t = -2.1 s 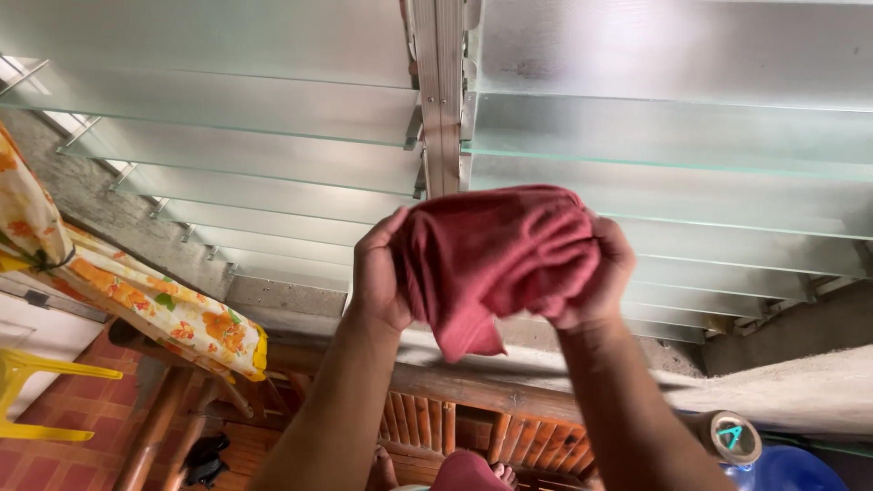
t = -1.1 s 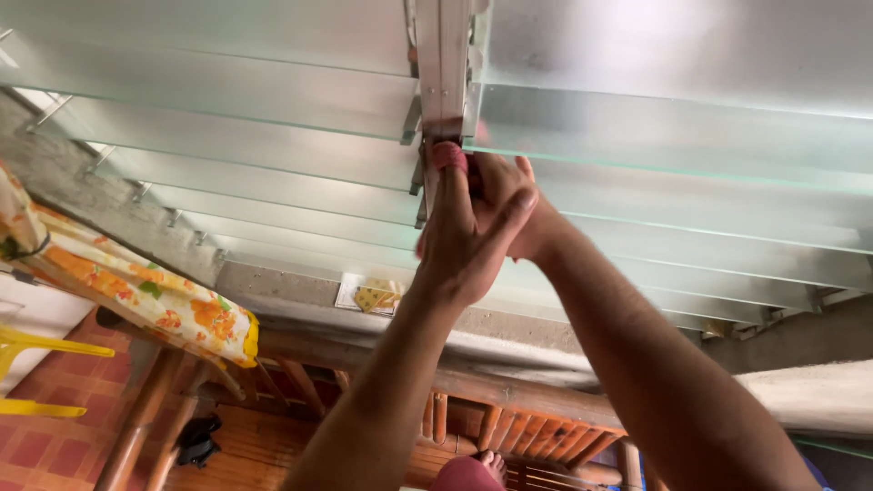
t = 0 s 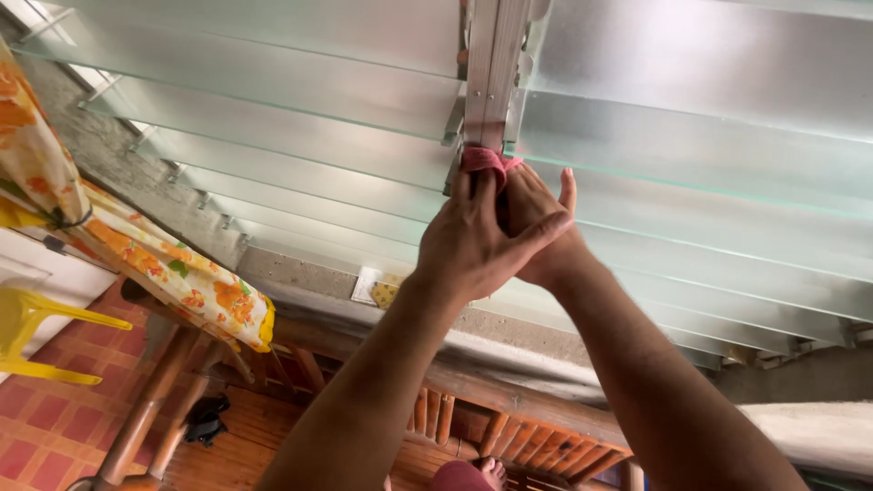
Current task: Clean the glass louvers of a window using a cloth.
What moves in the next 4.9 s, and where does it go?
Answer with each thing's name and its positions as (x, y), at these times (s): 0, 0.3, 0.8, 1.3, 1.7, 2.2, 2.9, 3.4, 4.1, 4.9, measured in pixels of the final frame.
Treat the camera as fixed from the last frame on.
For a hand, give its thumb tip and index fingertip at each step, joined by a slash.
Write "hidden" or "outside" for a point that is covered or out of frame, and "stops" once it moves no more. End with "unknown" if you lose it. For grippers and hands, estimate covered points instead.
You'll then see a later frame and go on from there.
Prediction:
red cloth: (487, 169) (488, 166) (475, 153) (487, 225) (487, 249) (494, 236) (497, 193) (580, 207) (548, 263) (541, 243)
left hand: (564, 226)/(493, 156) (561, 232)/(496, 160) (540, 246)/(568, 208) (556, 189)/(497, 178) (533, 176)/(523, 184) (483, 198)/(503, 213) (482, 210)/(504, 207) (475, 198)/(497, 203) (526, 235)/(522, 213) (500, 199)/(489, 199)
right hand: (473, 244)/(489, 169) (477, 231)/(488, 167) (486, 239)/(485, 163) (479, 219)/(477, 176) (468, 203)/(464, 175) (489, 224)/(496, 179) (489, 208)/(486, 174) (583, 228)/(580, 202) (570, 268)/(564, 242) (541, 195)/(552, 194)

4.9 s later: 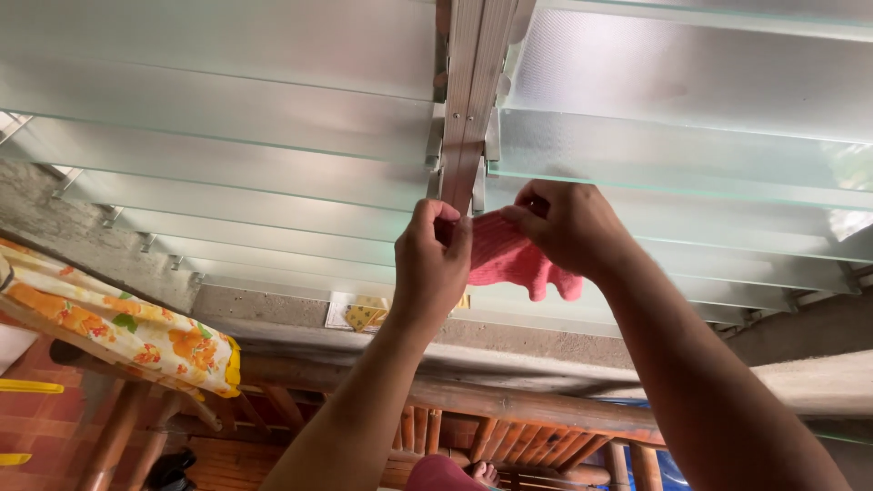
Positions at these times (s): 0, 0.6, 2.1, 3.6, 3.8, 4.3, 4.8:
red cloth: (516, 256) (500, 260) (568, 370) (577, 287) (547, 278) (521, 235) (501, 245)
left hand: (470, 218)/(459, 219) (464, 207)/(456, 206) (477, 255)/(473, 286) (546, 279)/(540, 283) (511, 237)/(508, 254) (468, 173)/(464, 214) (458, 171)/(456, 188)
right hand: (510, 209)/(520, 206) (497, 190)/(511, 188) (610, 352)/(583, 346) (597, 226)/(581, 220) (573, 216)/(560, 196) (512, 161)/(527, 165) (499, 146)/(516, 154)

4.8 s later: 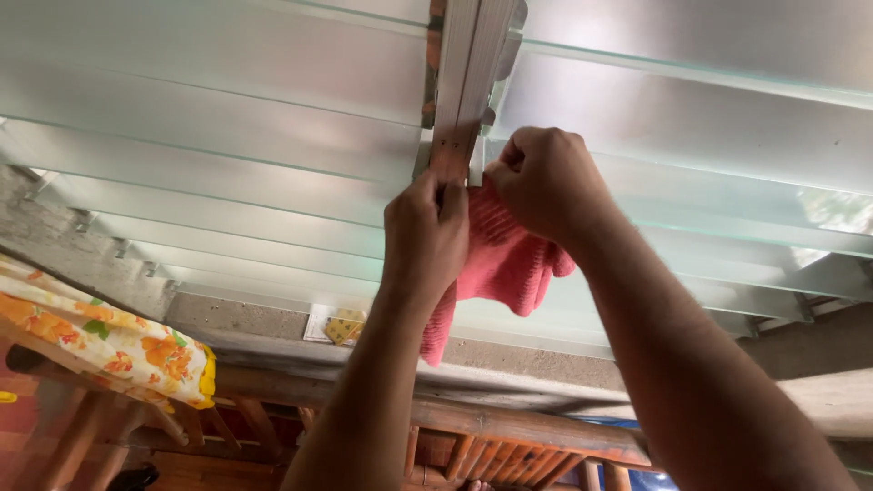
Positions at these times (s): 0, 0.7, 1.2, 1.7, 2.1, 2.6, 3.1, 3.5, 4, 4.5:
red cloth: (496, 259) (485, 260) (484, 264) (495, 347) (561, 260) (475, 244) (532, 326) (439, 246) (470, 274) (476, 277)
left hand: (457, 186)/(455, 202) (451, 186)/(447, 205) (446, 176)/(443, 199) (496, 252)/(500, 271) (441, 209)/(455, 211) (414, 199)/(435, 200) (419, 201)/(431, 218) (412, 221)/(435, 240) (437, 216)/(439, 248) (453, 223)/(459, 246)
right hand: (497, 164)/(514, 173) (490, 159)/(502, 169) (479, 148)/(492, 160) (480, 372)/(472, 346) (576, 182)/(553, 164) (483, 259)/(481, 237) (560, 263)/(552, 249) (443, 248)/(433, 218) (486, 244)/(491, 235) (474, 170)/(480, 158)

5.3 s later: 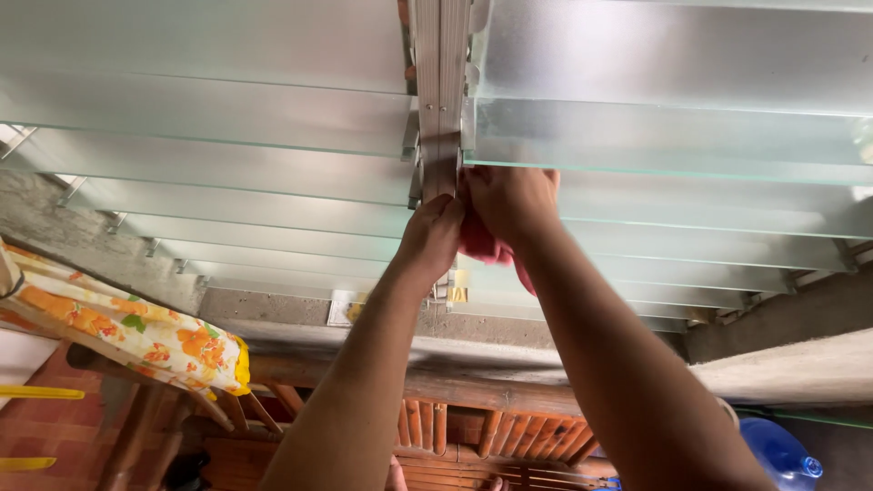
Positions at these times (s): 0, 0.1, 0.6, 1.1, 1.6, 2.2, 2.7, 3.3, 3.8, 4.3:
red cloth: (483, 239) (480, 230) (476, 233) (478, 228) (473, 250) (491, 228) (515, 211) (546, 232) (562, 245) (605, 301)
left hand: (454, 198)/(474, 214) (453, 198)/(471, 213) (453, 201)/(472, 211) (452, 198)/(471, 210) (472, 195)/(479, 175) (451, 197)/(460, 218) (457, 193)/(474, 210) (473, 197)/(469, 225) (469, 198)/(462, 229) (578, 324)/(566, 283)
right hand: (472, 177)/(467, 181) (472, 138)/(472, 132) (470, 150)/(471, 139) (476, 179)/(485, 180) (451, 201)/(460, 202) (499, 212)/(500, 207) (475, 168)/(476, 179) (541, 229)/(535, 215) (579, 226)/(582, 209) (667, 270)/(639, 255)

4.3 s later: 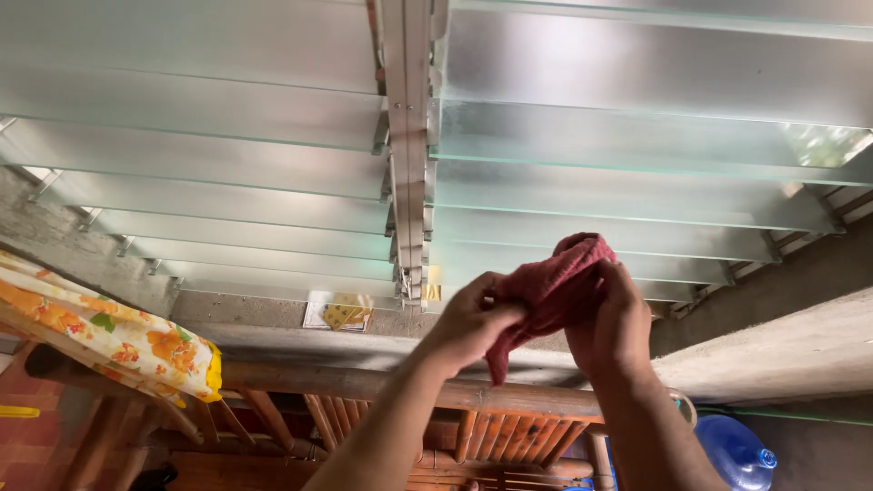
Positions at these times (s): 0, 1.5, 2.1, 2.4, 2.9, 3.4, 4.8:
red cloth: (552, 293) (474, 213) (517, 193) (593, 215) (578, 188) (656, 225) (795, 266)
left hand: (526, 314)/(518, 278) (477, 216)/(474, 189) (526, 182)/(499, 130) (601, 203)/(585, 175) (594, 202)/(573, 172) (667, 229)/(648, 201) (815, 252)/(802, 232)
right hand: (608, 264)/(584, 251) (598, 275)/(585, 270) (663, 333)/(658, 331) (649, 325)/(645, 323) (648, 328)/(645, 328) (656, 340)/(652, 342) (750, 345)/(752, 366)

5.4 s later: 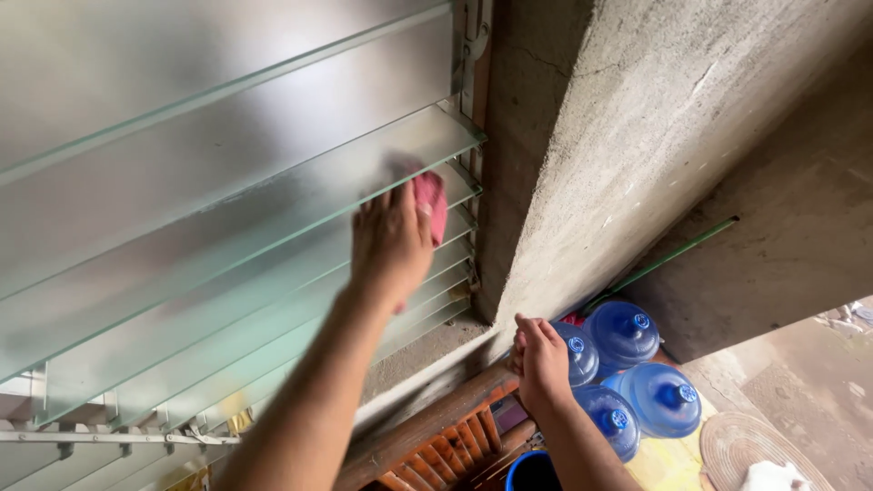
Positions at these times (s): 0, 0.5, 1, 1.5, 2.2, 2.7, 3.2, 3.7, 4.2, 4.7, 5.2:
red cloth: (427, 205) (445, 189) (451, 188) (471, 210) (470, 213) (469, 211) (442, 212) (549, 340) (514, 284) (477, 246) (500, 268)
frosted glass louver slats: (286, 280) (286, 280) (286, 280) (286, 280) (286, 280) (286, 280) (286, 280) (286, 280) (277, 277) (276, 273) (261, 278)
left hand: (424, 207)/(414, 192) (462, 174)/(455, 174) (469, 205)/(453, 180) (477, 234)/(476, 195) (465, 232)/(481, 190) (465, 226)/(475, 188) (457, 241)/(454, 218) (497, 240)/(476, 235) (423, 219)/(406, 188) (423, 218)/(405, 183) (421, 209)/(410, 193)
right hand: (520, 317)/(526, 331) (529, 326)/(532, 340) (530, 340)/(534, 356) (503, 333)/(507, 349) (496, 345)/(501, 359) (513, 349)/(519, 366) (518, 347)/(525, 352) (554, 315)/(532, 311) (515, 281)/(510, 256) (486, 239)/(482, 220) (505, 260)/(502, 245)

